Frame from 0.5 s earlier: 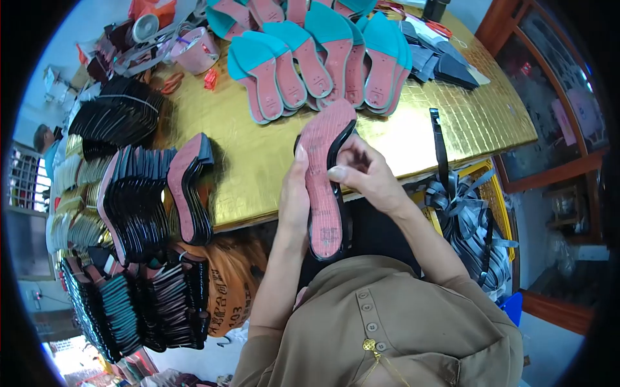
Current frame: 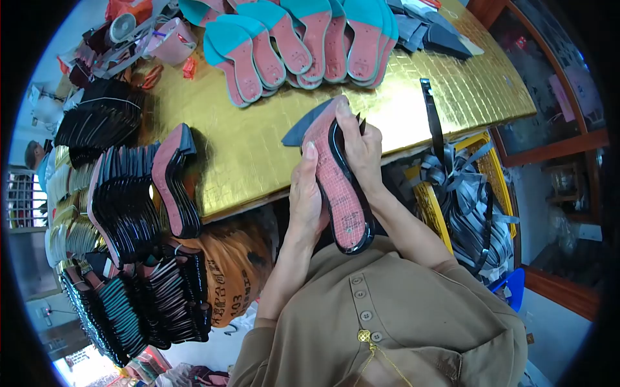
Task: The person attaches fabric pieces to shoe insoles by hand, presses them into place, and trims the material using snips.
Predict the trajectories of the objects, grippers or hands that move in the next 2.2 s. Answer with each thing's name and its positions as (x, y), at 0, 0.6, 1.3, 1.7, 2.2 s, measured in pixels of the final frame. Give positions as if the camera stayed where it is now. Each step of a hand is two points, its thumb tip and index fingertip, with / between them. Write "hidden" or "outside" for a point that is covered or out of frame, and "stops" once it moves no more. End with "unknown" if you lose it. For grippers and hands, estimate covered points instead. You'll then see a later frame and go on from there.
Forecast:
pink insole with glossy black edging: (332, 174) (280, 154) (226, 175) (257, 196) (296, 157)
dark gray triangular fabric piece: (304, 127) (304, 127) (304, 127) (296, 129) (334, 97)
left hand: (310, 147)/(335, 145) (255, 141)/(278, 142) (200, 170)/(215, 152) (271, 218)/(275, 192) (291, 152)/(303, 137)
right hand: (338, 114)/(339, 142) (314, 194)/(315, 206) (322, 175)/(328, 174) (320, 140)/(321, 130) (354, 87)/(349, 89)

